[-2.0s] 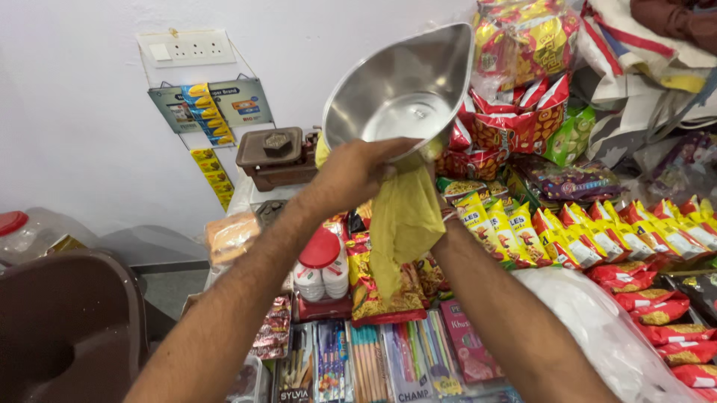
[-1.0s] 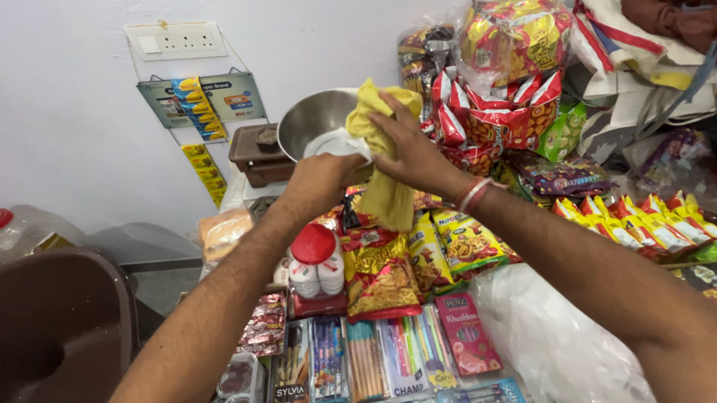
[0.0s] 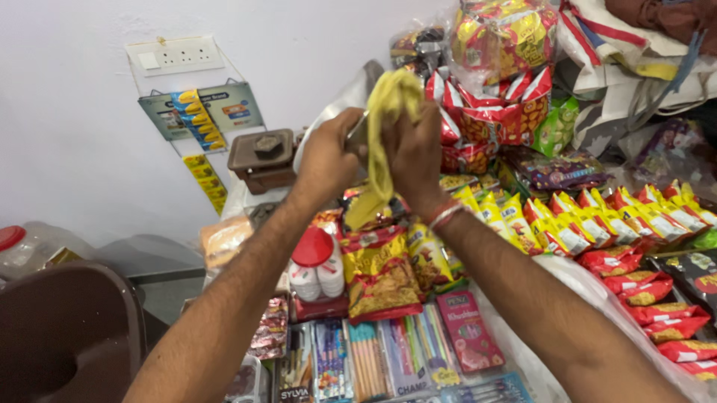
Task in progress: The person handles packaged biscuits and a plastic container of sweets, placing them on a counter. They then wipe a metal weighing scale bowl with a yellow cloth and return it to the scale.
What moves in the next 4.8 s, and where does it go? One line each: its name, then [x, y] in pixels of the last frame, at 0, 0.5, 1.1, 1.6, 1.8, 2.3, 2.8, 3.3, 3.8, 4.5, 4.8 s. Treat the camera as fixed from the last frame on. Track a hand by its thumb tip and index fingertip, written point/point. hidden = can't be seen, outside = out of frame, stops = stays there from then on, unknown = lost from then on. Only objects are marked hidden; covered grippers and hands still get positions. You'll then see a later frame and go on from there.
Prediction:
steel weighing scale bowl: [342, 118] [329, 125] [332, 111] [330, 104] [331, 111] [362, 118] [318, 114] [343, 133] [362, 131] [340, 110] [296, 109]
yellow cloth: [387, 134] [375, 162] [391, 183] [378, 158] [367, 148] [403, 160] [392, 160] [381, 156] [437, 178] [381, 182] [359, 170]
left hand: [357, 148]/[366, 117] [353, 158]/[354, 127] [366, 174]/[379, 139] [369, 161]/[373, 117] [358, 166]/[365, 124] [339, 181]/[374, 146] [317, 173]/[333, 162] [349, 166]/[354, 138] [344, 190]/[366, 163] [288, 137]/[293, 132] [274, 156]/[264, 139]
right hand: [384, 119]/[398, 96] [377, 130]/[383, 109] [398, 88]/[379, 92] [401, 89]/[373, 85] [384, 106]/[385, 81] [388, 98]/[367, 101] [390, 105]/[396, 87] [383, 137]/[385, 103] [424, 88]/[397, 106] [382, 134]/[395, 126] [340, 129]/[359, 96]

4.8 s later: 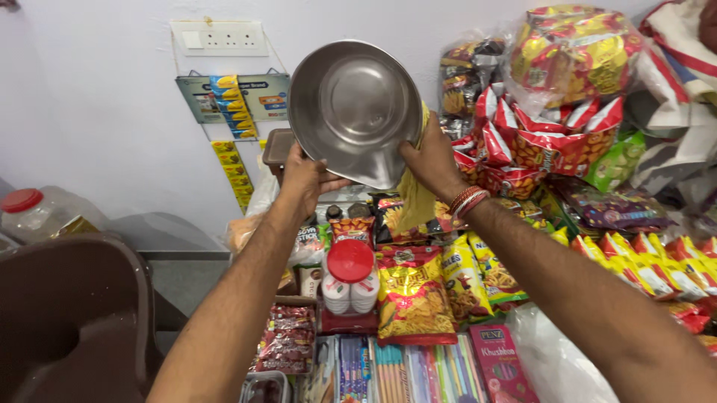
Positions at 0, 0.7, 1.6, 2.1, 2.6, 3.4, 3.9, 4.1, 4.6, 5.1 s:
steel weighing scale bowl: [355, 112] [344, 74] [388, 100] [393, 119] [392, 113] stops
yellow cloth: [417, 188] [382, 168] [429, 152] [432, 160] [403, 148] [353, 148] [332, 141] [319, 136] [303, 132] [343, 163]
left hand: [326, 161]/[316, 140] [319, 119]/[312, 115] [339, 91]/[343, 100] [343, 109]/[349, 114] [356, 124]/[356, 116] [346, 139]/[352, 129] [313, 152]/[284, 125] [314, 152]/[284, 115] [311, 135]/[278, 89] [296, 141]/[308, 108]
right hand: [403, 142]/[430, 108] [380, 103]/[407, 78] [430, 106]/[430, 116] [431, 116]/[438, 125] [428, 110]/[415, 118] [355, 149]/[352, 117] [339, 138]/[333, 121] [327, 129]/[315, 116] [302, 124]/[296, 111] [333, 147]/[339, 136]

